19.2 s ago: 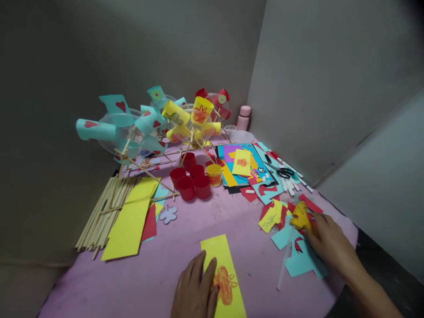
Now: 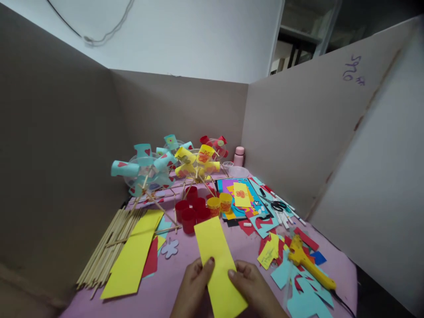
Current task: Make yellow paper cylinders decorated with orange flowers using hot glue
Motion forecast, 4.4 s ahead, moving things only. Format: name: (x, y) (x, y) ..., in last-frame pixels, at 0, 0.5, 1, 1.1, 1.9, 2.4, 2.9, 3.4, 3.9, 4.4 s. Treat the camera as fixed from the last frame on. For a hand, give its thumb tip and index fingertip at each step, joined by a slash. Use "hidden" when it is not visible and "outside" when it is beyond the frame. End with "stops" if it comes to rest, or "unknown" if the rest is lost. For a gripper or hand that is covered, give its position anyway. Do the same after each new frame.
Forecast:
yellow hot glue gun: (304, 259) (304, 259) (304, 259) (304, 259) (304, 259) (304, 259) (304, 259) (304, 259) (304, 259) (300, 249)
yellow paper with orange flower: (219, 265) (216, 257) (220, 268) (220, 265) (229, 270) (211, 247) (216, 247) (214, 247) (198, 262) (220, 289)
right hand: (229, 272)/(222, 274) (229, 255)/(223, 265) (233, 238)/(225, 239) (234, 237)/(228, 239) (237, 234)/(232, 241) (223, 257)/(222, 262) (239, 236)/(239, 241) (237, 237)/(236, 242) (221, 270)/(231, 282) (303, 255)/(302, 246)

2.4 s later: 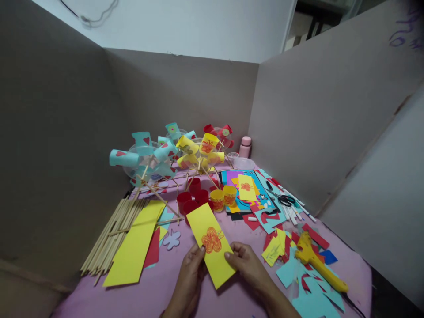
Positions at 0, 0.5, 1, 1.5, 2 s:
yellow hot glue gun: (313, 257) (313, 257) (313, 257) (313, 257) (308, 247)
yellow paper with orange flower: (212, 242) (218, 241) (215, 241) (198, 257) (221, 283)
left hand: (209, 245)/(213, 239) (211, 250)/(213, 256) (199, 243)/(198, 246) (186, 241)/(185, 241) (213, 261)/(212, 267)
right hand: (224, 253)/(224, 257) (242, 232)/(242, 236) (240, 233)/(239, 237) (222, 266)/(233, 278) (311, 253)/(309, 244)

